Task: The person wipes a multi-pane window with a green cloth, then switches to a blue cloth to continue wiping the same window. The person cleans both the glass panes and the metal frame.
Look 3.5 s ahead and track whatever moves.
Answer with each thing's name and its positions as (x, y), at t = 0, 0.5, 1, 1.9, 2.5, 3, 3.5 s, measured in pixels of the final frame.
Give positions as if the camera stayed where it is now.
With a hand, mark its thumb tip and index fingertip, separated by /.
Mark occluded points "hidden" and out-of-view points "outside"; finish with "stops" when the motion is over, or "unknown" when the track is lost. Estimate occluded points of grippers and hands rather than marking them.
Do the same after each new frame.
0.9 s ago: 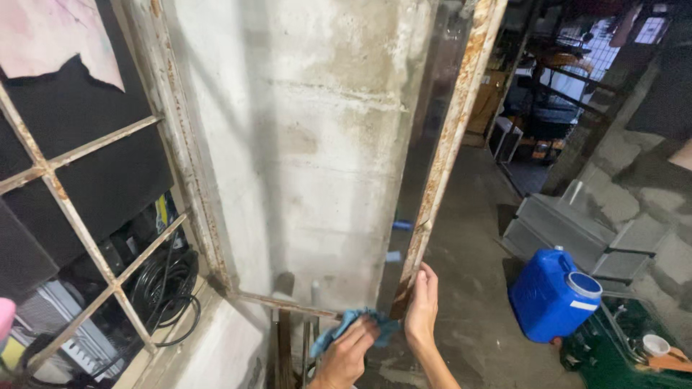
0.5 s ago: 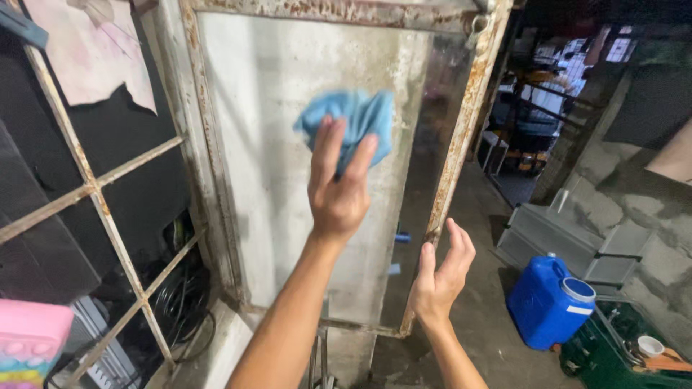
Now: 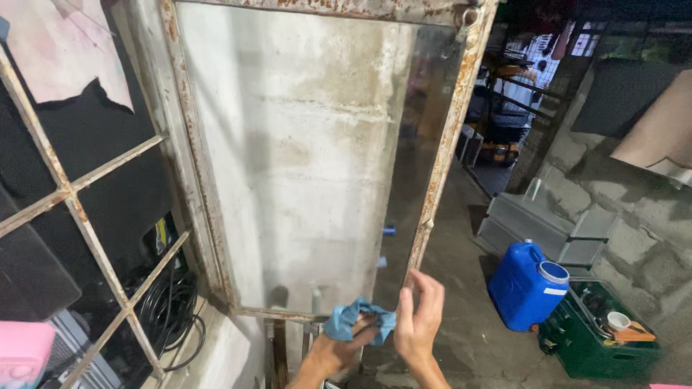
blue cloth: (359, 322) (367, 245) (341, 158) (221, 180) (217, 188) (234, 316) outside
left hand: (364, 336)/(375, 325) (354, 247)/(364, 239) (304, 270)/(312, 271) (237, 324)/(245, 322) (206, 361)/(213, 358) (213, 370)/(220, 367) (323, 375)/(322, 378)
right hand: (405, 292)/(415, 274) (358, 260)/(372, 232) (334, 178)/(314, 158) (226, 197)/(209, 180) (221, 206)/(205, 196) (250, 337)/(231, 320) (352, 385)/(352, 385)

